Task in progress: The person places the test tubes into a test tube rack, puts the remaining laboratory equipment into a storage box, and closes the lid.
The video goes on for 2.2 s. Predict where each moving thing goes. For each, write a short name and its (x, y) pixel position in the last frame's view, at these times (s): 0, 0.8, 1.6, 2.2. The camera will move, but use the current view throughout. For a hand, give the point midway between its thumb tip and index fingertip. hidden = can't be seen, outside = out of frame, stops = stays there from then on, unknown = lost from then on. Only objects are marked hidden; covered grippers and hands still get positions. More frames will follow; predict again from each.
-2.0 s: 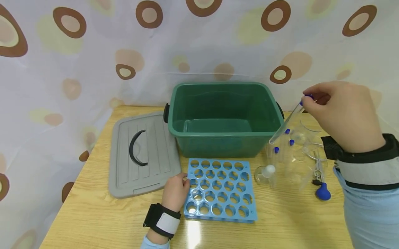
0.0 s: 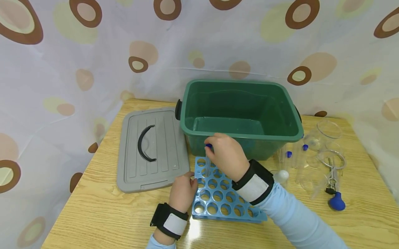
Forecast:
right hand: (210, 146) (209, 149) (211, 147) (310, 110)

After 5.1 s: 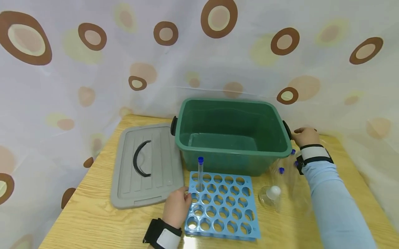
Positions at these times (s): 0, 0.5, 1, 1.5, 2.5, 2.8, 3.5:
clear test tube with blue cap: hidden (301, 146) (313, 151) (320, 170) (222, 172) (216, 173) (215, 175)
right hand: (294, 133) (310, 130) (325, 132) (334, 154) (229, 157) (222, 159) (220, 161)

